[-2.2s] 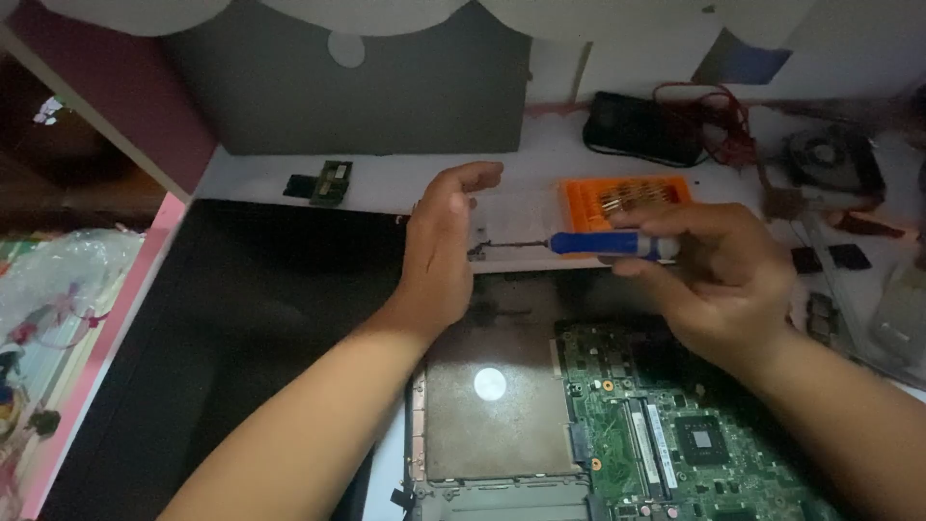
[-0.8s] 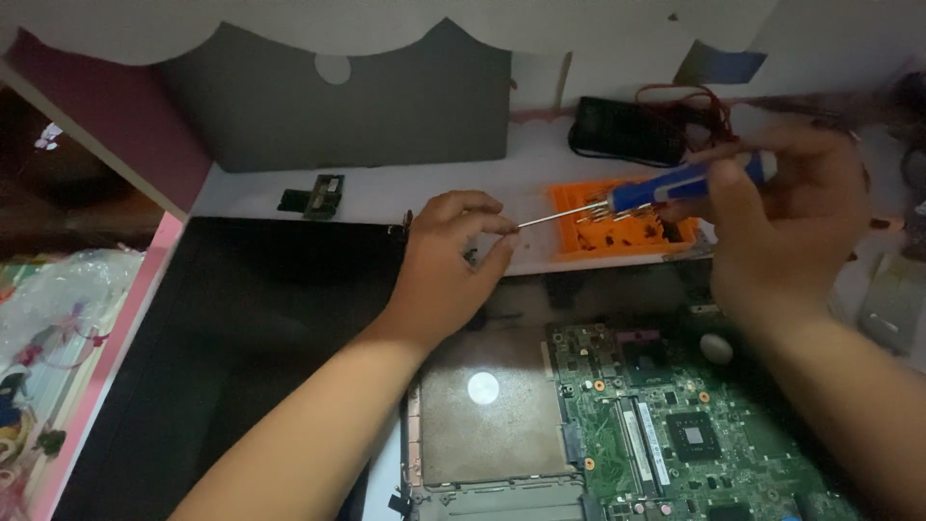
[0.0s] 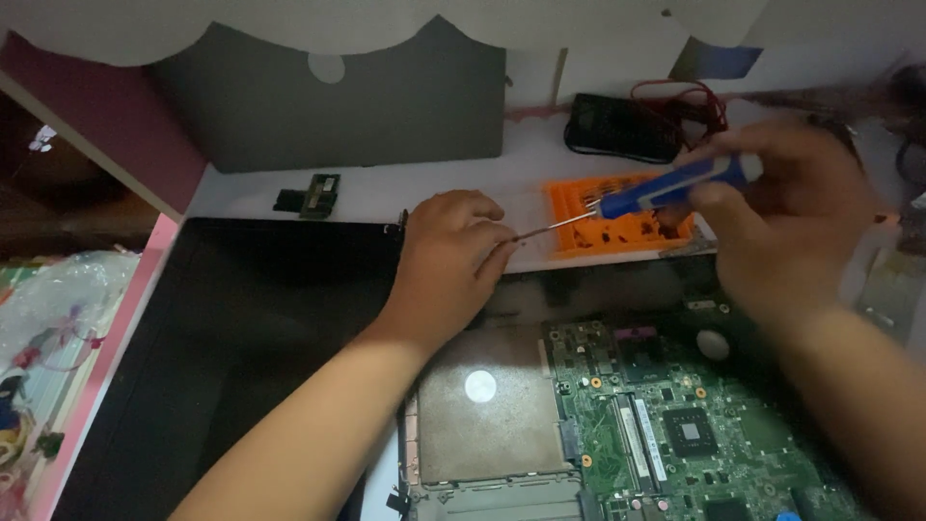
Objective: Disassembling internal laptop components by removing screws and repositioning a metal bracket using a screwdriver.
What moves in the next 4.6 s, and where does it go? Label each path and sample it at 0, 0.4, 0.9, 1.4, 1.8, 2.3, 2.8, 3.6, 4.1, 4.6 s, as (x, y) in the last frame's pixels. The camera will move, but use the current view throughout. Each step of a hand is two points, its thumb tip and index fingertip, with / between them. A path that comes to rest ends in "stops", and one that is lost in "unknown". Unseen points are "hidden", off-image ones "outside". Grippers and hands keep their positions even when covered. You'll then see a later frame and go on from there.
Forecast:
blue and grey screwdriver: (651, 194) (645, 204) (669, 210) (873, 281) outside outside outside outside outside outside
left hand: (514, 243)/(514, 235) (516, 248)/(515, 244) (524, 260)/(528, 251) (543, 301)/(550, 245) (544, 294)/(553, 253) (637, 485)/(662, 417) outside outside outside outside
right hand: (696, 184)/(726, 150) (695, 224)/(690, 169) (694, 238)/(679, 187) outside/(805, 252) outside outside outside outside outside outside

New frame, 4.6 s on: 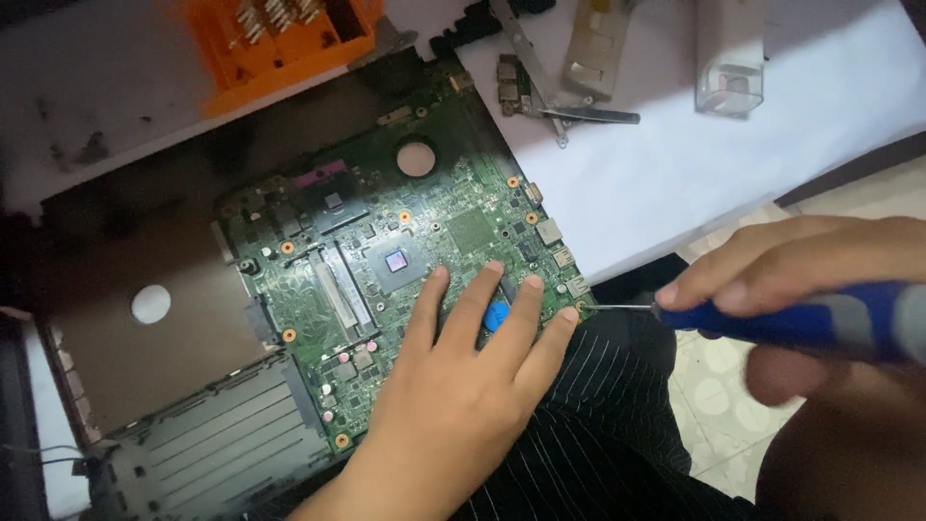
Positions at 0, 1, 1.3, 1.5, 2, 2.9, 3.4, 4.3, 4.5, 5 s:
blue and grey screwdriver: (774, 318) (743, 277) (723, 282) (743, 269) (760, 266) (753, 282) (744, 266) (760, 249) (761, 260) (750, 261)
left hand: (536, 355)/(567, 315) (577, 316)/(603, 322) (588, 301)/(571, 295) (585, 325)/(568, 293) (581, 337)/(575, 285) (574, 334)/(566, 288) (575, 333)/(568, 289) (576, 333)/(565, 289) (576, 336)/(566, 288) (571, 336)/(560, 291)
right hand: (773, 378)/(726, 297) (737, 358)/(812, 134) (752, 319)/(837, 226) (757, 304)/(925, 192) (892, 290)/outside (914, 286)/outside (842, 269)/(919, 203) (903, 237)/(860, 181) (908, 240)/(852, 159) (778, 266)/(812, 208)

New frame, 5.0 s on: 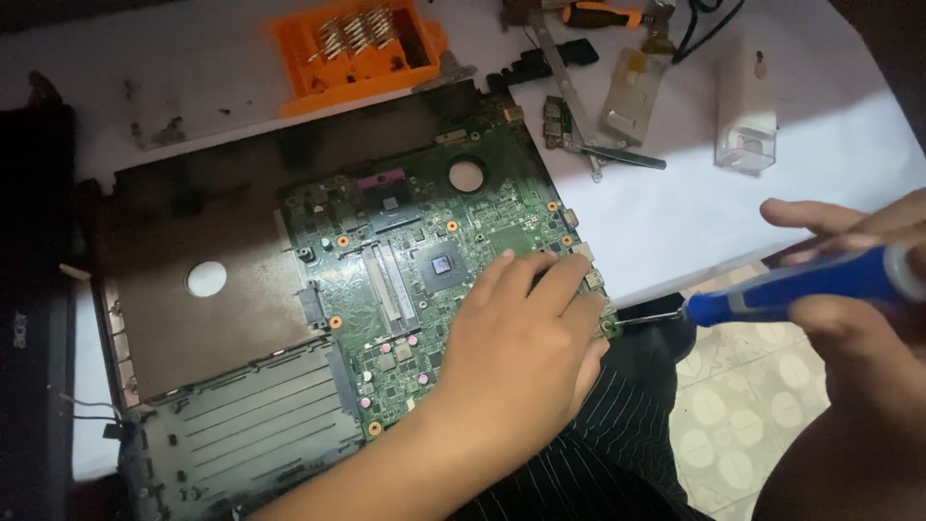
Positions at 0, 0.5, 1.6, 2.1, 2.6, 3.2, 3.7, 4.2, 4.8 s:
blue and grey screwdriver: (770, 292) (775, 295) (776, 306) (771, 294) (771, 287) (771, 297) (761, 312) (774, 282) (783, 289)
right hand: (795, 297)/(825, 251) (892, 274)/(853, 164) (810, 323)/(830, 248) (859, 249)/(808, 220) (821, 335)/(840, 212) (783, 335)/(793, 249) (791, 326)/(758, 264) (796, 309)/(777, 242) (822, 311)/(828, 255)

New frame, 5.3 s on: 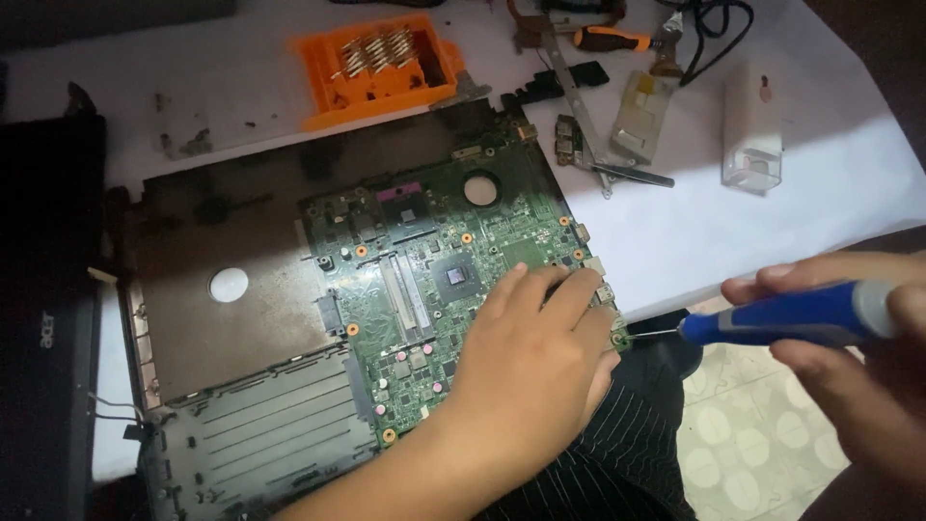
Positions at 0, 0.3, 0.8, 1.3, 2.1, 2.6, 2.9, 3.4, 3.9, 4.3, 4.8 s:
blue and grey screwdriver: (767, 320) (782, 307) (777, 312) (770, 333) (812, 329) (725, 293) (711, 274) (668, 192) outside outside (617, 14)
left hand: (610, 363)/(604, 321) (609, 364)/(602, 323) (613, 366)/(607, 321) (614, 362)/(604, 321) (601, 406)/(593, 301) (425, 382)/(385, 289) (431, 385)/(382, 295) (415, 366)/(381, 295) (452, 371)/(394, 290) (414, 313)/(394, 294) (408, 306)/(396, 282)
right hand: (774, 335)/(775, 279) (790, 296)/(827, 281) (767, 343)/(920, 284) (772, 363)/(778, 299) (808, 311)/(832, 261) (721, 288)/(757, 272) (736, 265)/(760, 256) (643, 188)/(691, 170) outside outside outside

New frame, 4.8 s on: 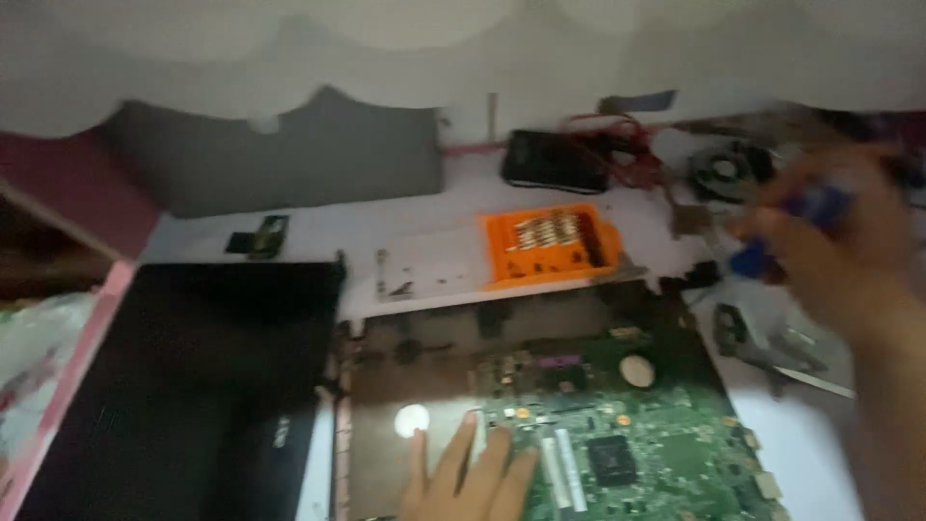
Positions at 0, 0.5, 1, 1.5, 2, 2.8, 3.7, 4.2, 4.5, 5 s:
blue and grey screwdriver: (774, 243) (451, 230) (380, 259) (380, 261) (431, 236) (529, 232) (585, 358) (601, 365) (595, 367) (581, 369)
tiny screw: hidden hidden hidden hidden (347, 296) (410, 309) (469, 495) (459, 500) (459, 501) (455, 506)
left hand: (547, 487)/(535, 455) (524, 498)/(527, 476) (512, 505)/(511, 486) outside/(514, 478) outside/(524, 476) outside/(526, 475) (475, 494)/(472, 491) (456, 517)/(452, 499) (453, 509)/(449, 492) (452, 518)/(450, 497)
right hand: (749, 212)/(785, 187) (450, 235)/(449, 187) (374, 268)/(384, 235) (372, 274)/(377, 236) (428, 240)/(432, 197) (541, 227)/(544, 176) (597, 338)/(584, 298) (645, 323)/(605, 299) (637, 333)/(604, 298) (607, 345)/(590, 300)

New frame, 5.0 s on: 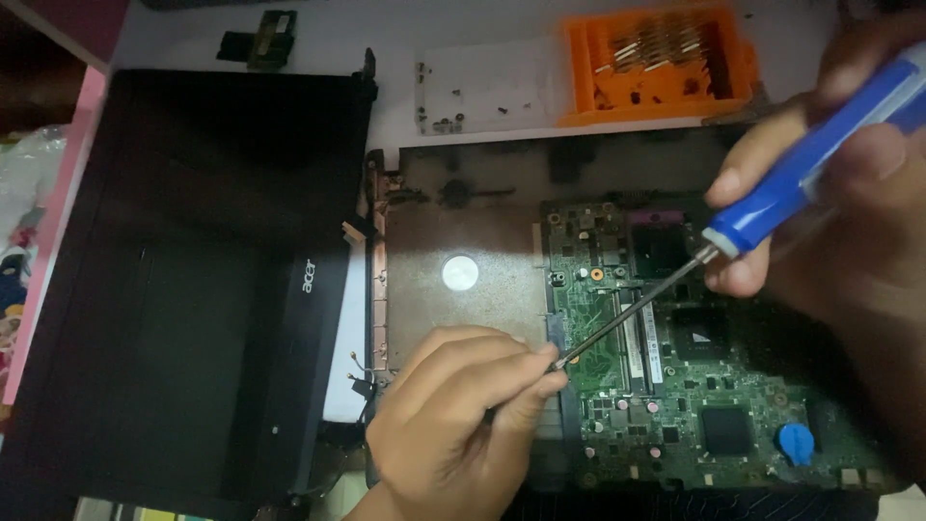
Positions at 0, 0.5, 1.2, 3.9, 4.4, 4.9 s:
blue and grey screwdriver: (774, 198) (792, 198) outside hidden outside outside
tiny screw: (558, 363) (568, 351) (910, 223) hidden hidden hidden
left hand: (553, 377)/(553, 353) (568, 357)/(565, 350) (645, 420)/(595, 301) (857, 249)/(821, 168) (830, 133)/(867, 115) (814, 184)/(795, 165)
right hand: (873, 147)/(815, 89) (836, 218)/(795, 136) unknown

